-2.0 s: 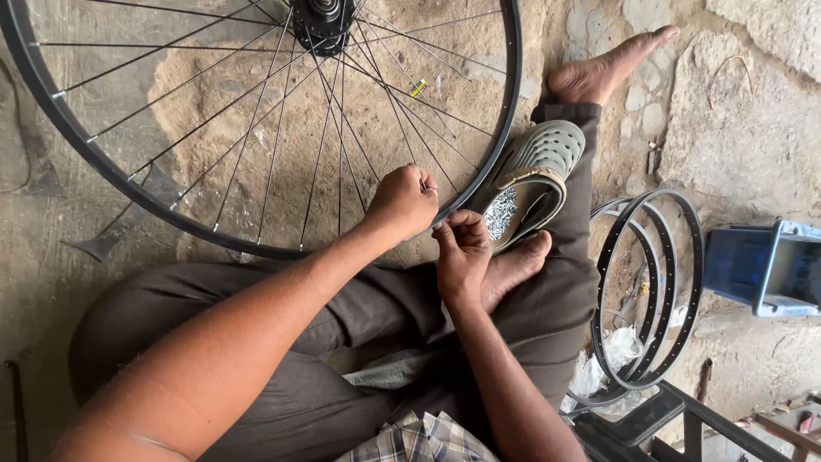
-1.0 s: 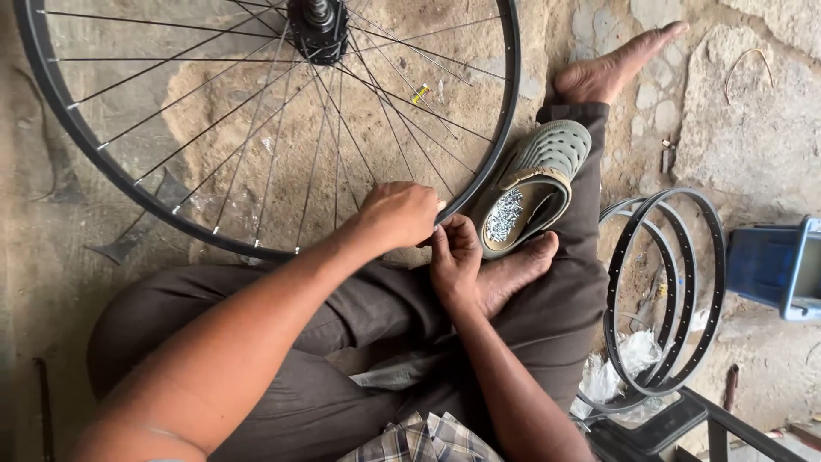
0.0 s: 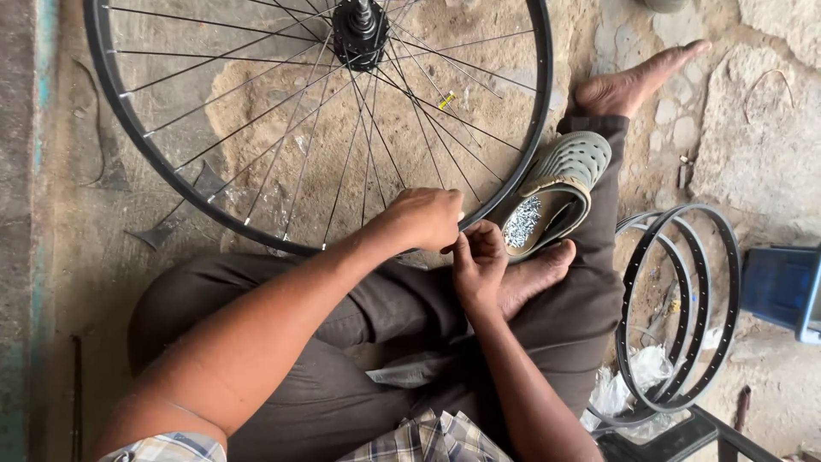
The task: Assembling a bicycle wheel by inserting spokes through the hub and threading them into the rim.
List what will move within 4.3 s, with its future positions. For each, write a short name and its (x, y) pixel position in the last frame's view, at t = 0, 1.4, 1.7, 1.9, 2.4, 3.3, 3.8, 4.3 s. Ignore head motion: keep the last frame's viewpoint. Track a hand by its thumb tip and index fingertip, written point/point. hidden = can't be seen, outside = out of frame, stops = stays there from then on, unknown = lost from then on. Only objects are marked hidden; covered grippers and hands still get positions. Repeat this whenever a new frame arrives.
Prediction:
black spoked bicycle wheel: (346, 58) (367, 41) (372, 41) (370, 35) (376, 40) (389, 45) (386, 50) (379, 54)
left hand: (454, 228)/(445, 213) (465, 217)/(459, 208) (466, 225)/(461, 216) (462, 219)/(463, 209) (466, 220)/(458, 214) (478, 216)/(471, 215) (471, 218)/(464, 213) (463, 215)/(458, 208)

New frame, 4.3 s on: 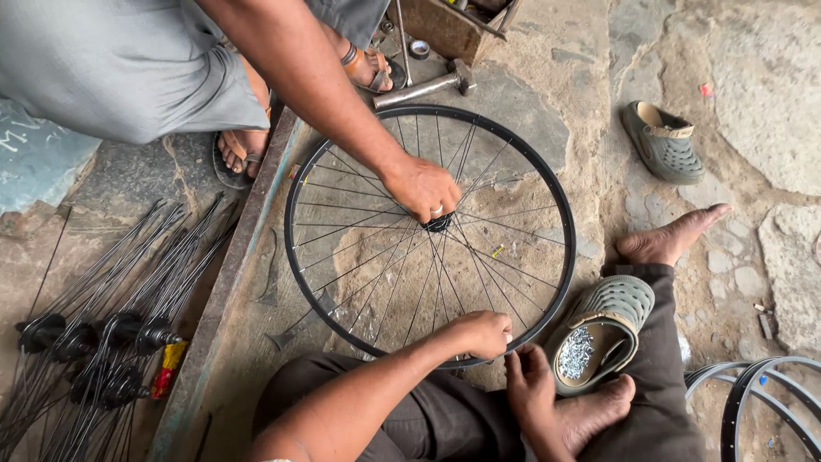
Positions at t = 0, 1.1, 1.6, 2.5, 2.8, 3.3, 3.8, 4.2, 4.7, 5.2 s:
black spoked bicycle wheel: (434, 227) (432, 223) (425, 223) (417, 224) (418, 225) (417, 229) (408, 224) (415, 244) (399, 265) (401, 265)
left hand: (508, 338)/(505, 334) (474, 336)/(464, 332) (438, 264)/(437, 265) (446, 247)/(452, 255) (440, 246)/(448, 252) (439, 255)/(444, 261) (495, 286)/(499, 293) (504, 294)/(506, 293) (486, 282)/(489, 290) (496, 293)/(486, 285)
right hand: (514, 353)/(517, 347) (490, 362)/(488, 343) (456, 279)/(462, 266) (465, 270)/(464, 272) (452, 236)/(455, 226) (507, 223)/(506, 221) (523, 339)/(521, 338) (556, 323)/(561, 320) (541, 327)/(540, 320) (518, 321)/(514, 319)

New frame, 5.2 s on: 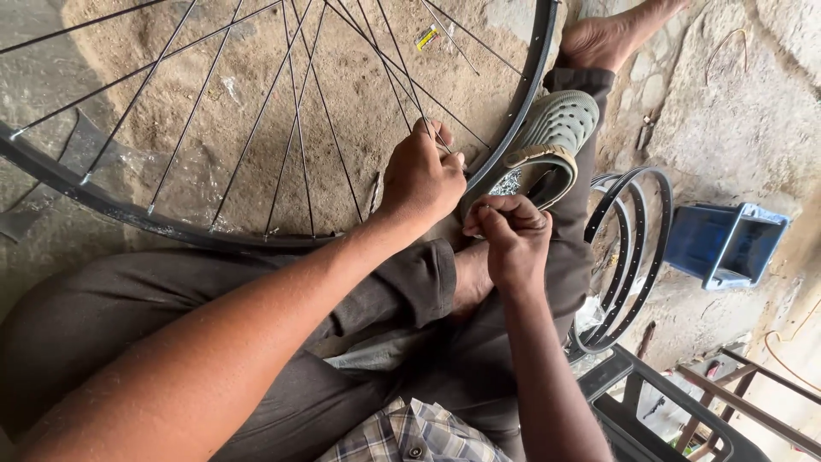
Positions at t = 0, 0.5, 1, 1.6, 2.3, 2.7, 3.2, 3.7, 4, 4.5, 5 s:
black spoked bicycle wheel: (282, 71) (287, 42) (293, 23) (300, 19) outside outside outside outside outside outside outside
right hand: (484, 208)/(479, 204) (481, 187)/(490, 175) (480, 190)/(490, 184) (478, 186)/(485, 177) (468, 190)/(470, 187) (466, 192)/(473, 188) (469, 194)/(475, 192) (519, 196)/(527, 188) (516, 196)/(521, 191) (514, 198)/(518, 190) (516, 213)/(508, 209)

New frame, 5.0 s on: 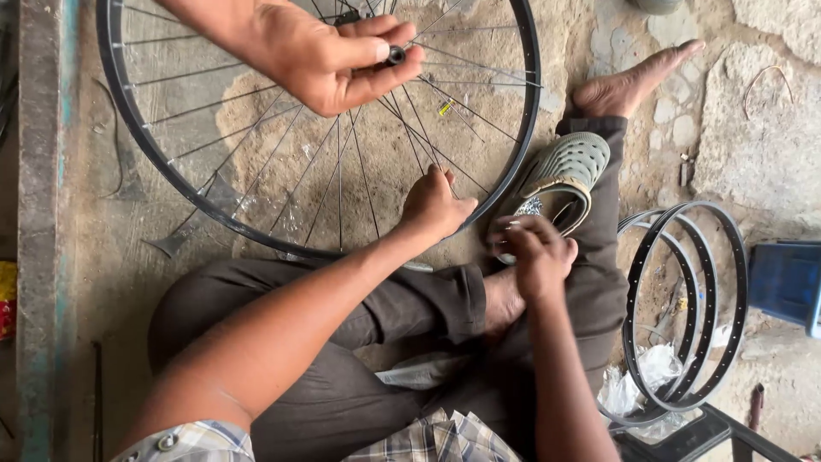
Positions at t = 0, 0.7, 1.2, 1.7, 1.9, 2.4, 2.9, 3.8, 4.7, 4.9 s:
black spoked bicycle wheel: (333, 90) (335, 85) (326, 106) (323, 95) (324, 87) (321, 113) (315, 120) (325, 87) (322, 90) (323, 94)
left hand: (470, 200)/(444, 178) (470, 200)/(445, 177) (456, 199)/(433, 178) (435, 202)/(402, 187) (413, 215)/(391, 221) (449, 186)/(434, 191) (439, 176)/(429, 178) (446, 199)/(433, 180) (446, 206)/(432, 184) (446, 205)/(430, 186)
right hand: (518, 230)/(510, 227) (510, 237)/(504, 223) (496, 229)/(497, 221) (488, 200)/(494, 197) (491, 196)/(494, 195) (479, 257)/(471, 254) (449, 223)/(456, 218) (448, 221)/(455, 216) (462, 223)/(468, 217) (472, 226)/(477, 220)

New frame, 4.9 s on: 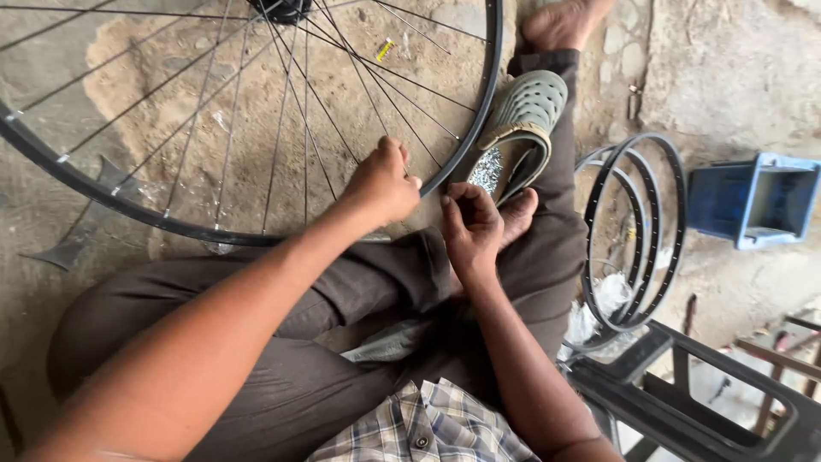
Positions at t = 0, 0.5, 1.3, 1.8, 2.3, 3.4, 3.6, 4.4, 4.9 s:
black spoked bicycle wheel: (263, 54) (272, 42) (269, 68) (276, 61) (264, 56) (268, 67) (270, 66) (280, 119) (276, 124)
left hand: (418, 180)/(399, 160) (423, 183)/(399, 168) (329, 82)/(341, 77) (347, 52)/(360, 60) (345, 55)/(345, 49) (364, 50)/(352, 54) (416, 137)/(421, 131) (440, 161)/(442, 158) (428, 144)/(435, 150)
right hand: (447, 201)/(452, 194) (464, 160)/(450, 114) (418, 40)/(419, 31) (400, 98)/(394, 91) (369, 75)/(369, 71) (382, 190)/(376, 191) (437, 64)/(424, 72) (504, 184)/(495, 178) (488, 182)/(490, 178)

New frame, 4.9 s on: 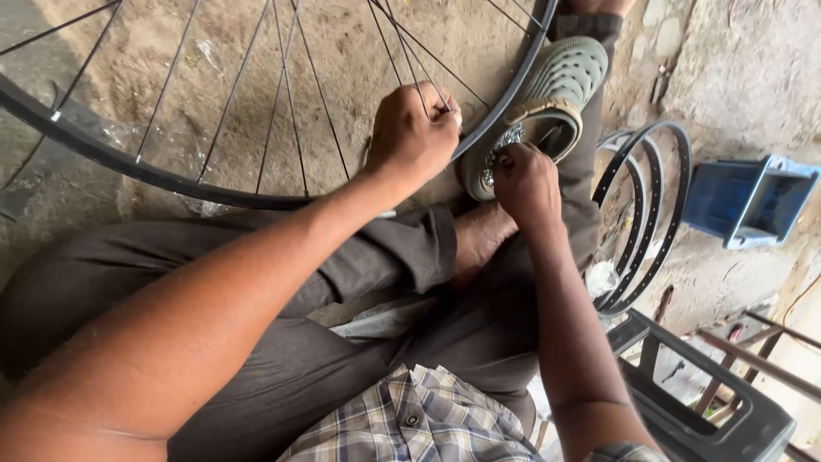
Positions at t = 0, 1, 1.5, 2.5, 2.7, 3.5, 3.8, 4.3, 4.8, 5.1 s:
black spoked bicycle wheel: (269, 64) (259, 8) (263, 5) outside outside (261, 0) (260, 4) (260, 3) (259, 5) (262, 10)
left hand: (447, 113)/(454, 120) (448, 106)/(450, 112) (448, 107)/(450, 115) (451, 110)/(451, 116) (444, 115)/(450, 119) (447, 112)/(448, 116) (444, 117)/(445, 119) (440, 117)/(431, 79) (443, 130)/(425, 69) (435, 126)/(425, 69)
right hand: (502, 163)/(504, 159) (472, 142)/(488, 127) (471, 144)/(487, 133) (473, 142)/(490, 130) (469, 146)/(488, 133) (458, 145)/(467, 137) (460, 144)/(460, 140) (459, 145)/(459, 141) (459, 146)/(460, 139) (500, 112)/(478, 96)

